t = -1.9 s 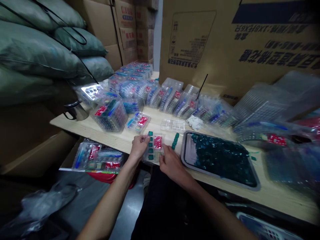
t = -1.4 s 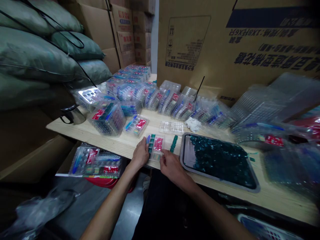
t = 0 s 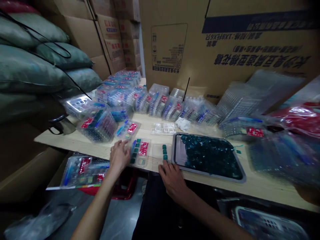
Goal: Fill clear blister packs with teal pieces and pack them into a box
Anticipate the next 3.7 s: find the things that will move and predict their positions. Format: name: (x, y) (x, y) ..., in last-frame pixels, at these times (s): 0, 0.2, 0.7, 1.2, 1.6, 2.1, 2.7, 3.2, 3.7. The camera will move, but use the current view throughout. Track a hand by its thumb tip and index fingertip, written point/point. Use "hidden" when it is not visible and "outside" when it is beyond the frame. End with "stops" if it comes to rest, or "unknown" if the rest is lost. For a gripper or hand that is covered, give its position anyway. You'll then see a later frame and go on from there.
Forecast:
clear blister insert with teal pieces: (165, 153) (164, 152) (162, 154) (217, 155) (194, 146) (181, 160) (182, 159) (176, 153) (139, 150)
blister pack with red beads and blue pen: (129, 129) (129, 129) (126, 126) (175, 146) (180, 158) (183, 159) (184, 159) (179, 153) (142, 151)
left hand: (128, 147)/(127, 141) (124, 132)/(119, 129) (132, 132)/(116, 119) (179, 158)/(164, 138) (169, 150)/(164, 146) (174, 154)/(168, 147) (176, 153)/(167, 146) (175, 147)/(165, 142) (136, 145)/(133, 143)
right hand: (166, 178)/(158, 167) (162, 178)/(155, 163) (165, 173)/(155, 161) (222, 147)/(232, 133) (204, 146)/(209, 140) (195, 164)/(189, 154) (193, 158)/(187, 147) (189, 153)/(189, 143) (145, 155)/(145, 154)

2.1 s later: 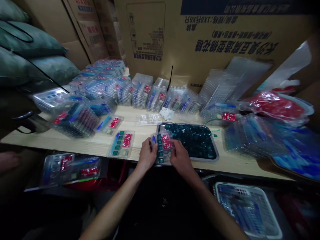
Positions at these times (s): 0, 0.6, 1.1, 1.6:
clear blister insert with teal pieces: (162, 148) (163, 148) (158, 143) (121, 143)
blister pack with red beads and blue pen: (163, 147) (165, 147) (160, 142) (124, 144)
left hand: (156, 143)/(151, 137) (157, 142)/(150, 137) (155, 136)/(147, 133) (117, 138)/(115, 136)
right hand: (173, 150)/(168, 142) (173, 145)/(167, 136) (169, 141)/(170, 132) (126, 147)/(126, 146)

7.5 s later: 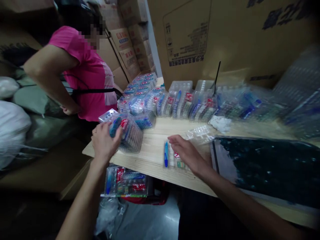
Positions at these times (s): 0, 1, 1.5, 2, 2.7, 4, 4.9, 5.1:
blister pack with red beads and blue pen: (174, 155) (175, 154) (175, 154) (175, 154) (175, 154) (169, 142) (162, 144) (162, 144)
empty clear blister insert: (198, 135) (198, 135) (198, 135) (198, 135) (198, 135) (198, 135) (198, 135) (190, 131)
left hand: (120, 127)/(111, 121) (128, 128)/(116, 121) (125, 135)/(121, 127) (89, 97)/(69, 91) (129, 133)/(119, 122) (177, 148)/(171, 139) (189, 146)/(191, 141) (179, 144)/(182, 135)
right hand: (170, 146)/(166, 142) (195, 183)/(185, 169) unknown

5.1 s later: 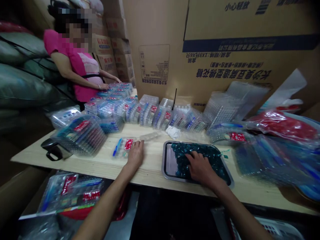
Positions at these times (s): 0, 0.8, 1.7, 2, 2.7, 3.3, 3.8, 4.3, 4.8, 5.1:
empty clear blister insert: (150, 137) (147, 136) (147, 136) (147, 136) (147, 136) (147, 136) (147, 136) (147, 136) (142, 157) (141, 159)
small teal piece: hidden (196, 152) (188, 153) (181, 156) (174, 155) (171, 166) (163, 164) (144, 160) (131, 158) (138, 150)
left hand: (140, 148)/(144, 140) (132, 138)/(132, 135) (184, 150)/(184, 150) (183, 156)/(181, 154) (176, 156)/(173, 156) (174, 167)/(172, 170) (165, 166)/(161, 159) (142, 160)/(141, 156) (129, 159)/(128, 156) (137, 150)/(139, 149)
right hand: (190, 162)/(186, 154) (197, 153)/(196, 152) (189, 156)/(186, 155) (180, 159)/(178, 159) (175, 157)/(175, 153) (176, 168)/(172, 168) (175, 167)/(170, 162) (177, 159)/(178, 148) (143, 166)/(149, 162) (150, 179)/(147, 172)

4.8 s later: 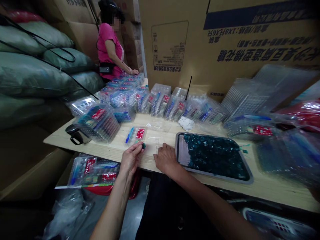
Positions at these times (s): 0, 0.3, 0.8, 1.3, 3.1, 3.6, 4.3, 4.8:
small teal piece: (143, 146) (150, 139) (158, 136) stops
small teal piece: hidden hidden hidden hidden (186, 143) (189, 145) (194, 148) (156, 139)
left hand: (143, 146)/(141, 143) (150, 138)/(151, 138) (159, 137)/(160, 138) (181, 137)/(185, 138) (187, 146)/(189, 141) (209, 144)/(205, 142) (200, 153)/(195, 150) (156, 138)/(158, 137)
right hand: (155, 154)/(160, 151) (162, 166)/(159, 160) stops

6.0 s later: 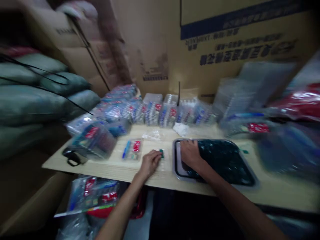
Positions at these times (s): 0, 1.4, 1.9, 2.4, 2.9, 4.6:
small teal piece: (162, 155) hidden hidden (170, 162) (161, 165) hidden

